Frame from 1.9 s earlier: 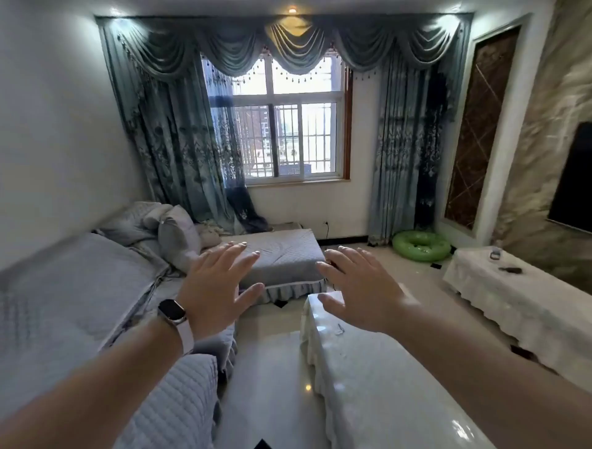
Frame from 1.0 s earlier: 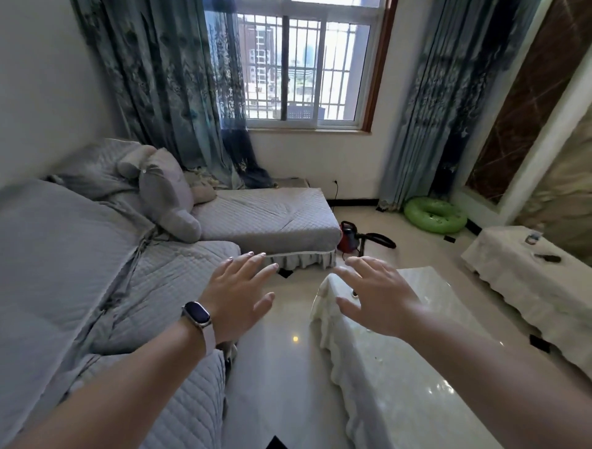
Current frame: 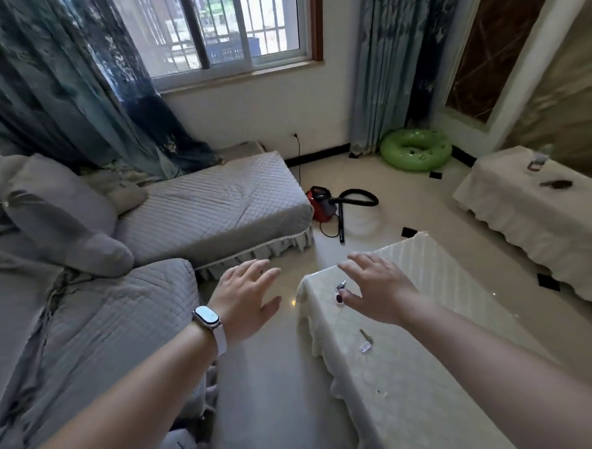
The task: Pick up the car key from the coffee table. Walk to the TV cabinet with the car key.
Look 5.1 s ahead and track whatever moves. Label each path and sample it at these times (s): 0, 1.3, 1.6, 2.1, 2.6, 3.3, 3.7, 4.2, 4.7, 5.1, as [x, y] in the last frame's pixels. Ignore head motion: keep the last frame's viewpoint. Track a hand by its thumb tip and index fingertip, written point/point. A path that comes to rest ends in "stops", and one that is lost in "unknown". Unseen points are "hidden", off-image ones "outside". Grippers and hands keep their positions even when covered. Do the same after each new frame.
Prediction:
car key bunch with black-and-white oval fob: [340, 293] [340, 293] [340, 293] [342, 298] [342, 300] [344, 304] [357, 291] [354, 257] [354, 254] [392, 304]
small metal key with white tag: [366, 343] [366, 343] [366, 343] [365, 341] [364, 344] [364, 344] [376, 313] [371, 271] [371, 273] [409, 341]
left hand: [278, 300]/[275, 275] [330, 277]/[335, 271] [336, 296]/[340, 288] [341, 299]/[342, 291] [344, 299]/[341, 294] [349, 303]/[350, 300] [361, 290]/[364, 285] [355, 253]/[359, 250] [351, 251]/[357, 249] [388, 305]/[394, 303]
right hand: [341, 290]/[341, 261] [353, 307]/[363, 301] [358, 343]/[367, 330] [362, 343]/[368, 339] [363, 346]/[368, 346] [363, 342]/[365, 345] [373, 311]/[373, 316] [368, 270]/[367, 275] [367, 274]/[368, 274] [403, 342]/[404, 340]

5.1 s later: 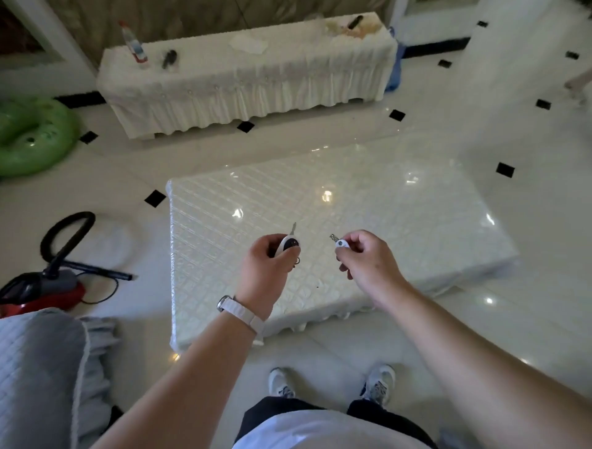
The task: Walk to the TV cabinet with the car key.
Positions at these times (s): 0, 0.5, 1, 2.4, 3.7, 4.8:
car key bunch with black-and-white oval fob: [289, 245] [482, 232] outside outside outside outside
small metal key with white tag: [339, 243] [562, 237] outside outside outside outside
left hand: [297, 250]/[295, 242] [492, 236]/[488, 231] outside outside outside outside
right hand: [339, 250]/[338, 248] [537, 239]/[535, 241] outside outside outside outside

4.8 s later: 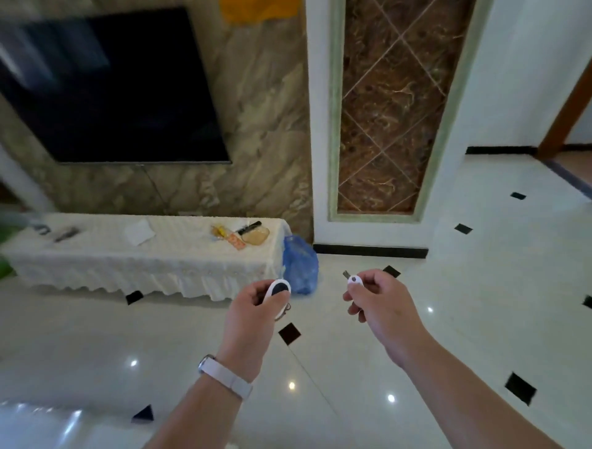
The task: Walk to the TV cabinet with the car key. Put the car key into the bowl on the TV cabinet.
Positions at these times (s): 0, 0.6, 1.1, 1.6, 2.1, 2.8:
car key bunch with black-and-white oval fob: [279, 293] [214, 212] [216, 187] [237, 169] [237, 180] [239, 217]
small metal key with white tag: [352, 280] [260, 199] [252, 174] [263, 164] [262, 175] [254, 210]
left hand: [285, 293]/[285, 286] [219, 211]/[218, 207] [220, 186]/[218, 184] [241, 169]/[238, 167] [240, 179]/[237, 179] [241, 214]/[240, 216]
right hand: [352, 282]/[348, 287] [259, 201]/[258, 201] [252, 176]/[250, 175] [263, 167]/[262, 166] [262, 176]/[262, 177] [253, 210]/[254, 211]

